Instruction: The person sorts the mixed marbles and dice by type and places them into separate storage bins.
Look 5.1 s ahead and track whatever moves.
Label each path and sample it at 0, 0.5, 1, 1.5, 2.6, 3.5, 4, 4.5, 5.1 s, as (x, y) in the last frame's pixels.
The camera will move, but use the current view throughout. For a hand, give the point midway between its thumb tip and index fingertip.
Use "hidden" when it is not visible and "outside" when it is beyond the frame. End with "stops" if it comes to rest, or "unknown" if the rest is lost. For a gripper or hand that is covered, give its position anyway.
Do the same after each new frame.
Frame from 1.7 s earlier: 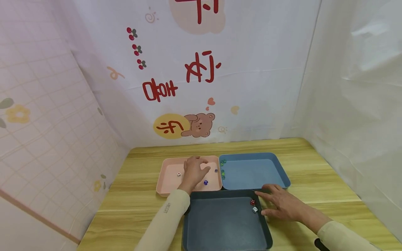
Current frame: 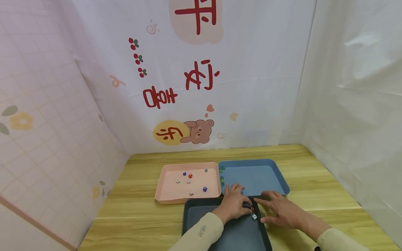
red die: (252, 209) (252, 209) (252, 209) (250, 202) (235, 173) (231, 176) (231, 174) (231, 173) hidden
left hand: (253, 210) (254, 211) (254, 211) (252, 204) (238, 175) (233, 165) (234, 176) (232, 175) (187, 165)

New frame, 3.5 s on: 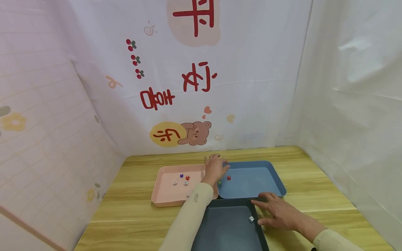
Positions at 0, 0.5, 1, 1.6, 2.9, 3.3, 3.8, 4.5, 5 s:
red die: (229, 178) (229, 176) (229, 174) hidden (178, 176) stops
left hand: (230, 166) (232, 177) (229, 176) (185, 166) (212, 172) (209, 172) (205, 176) (234, 172) (252, 213)

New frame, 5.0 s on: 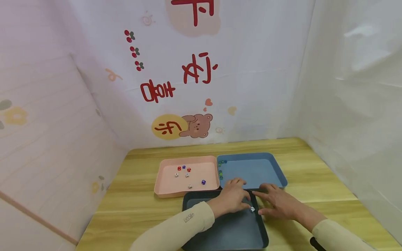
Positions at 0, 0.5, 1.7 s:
left hand: (252, 206) (257, 214) unknown

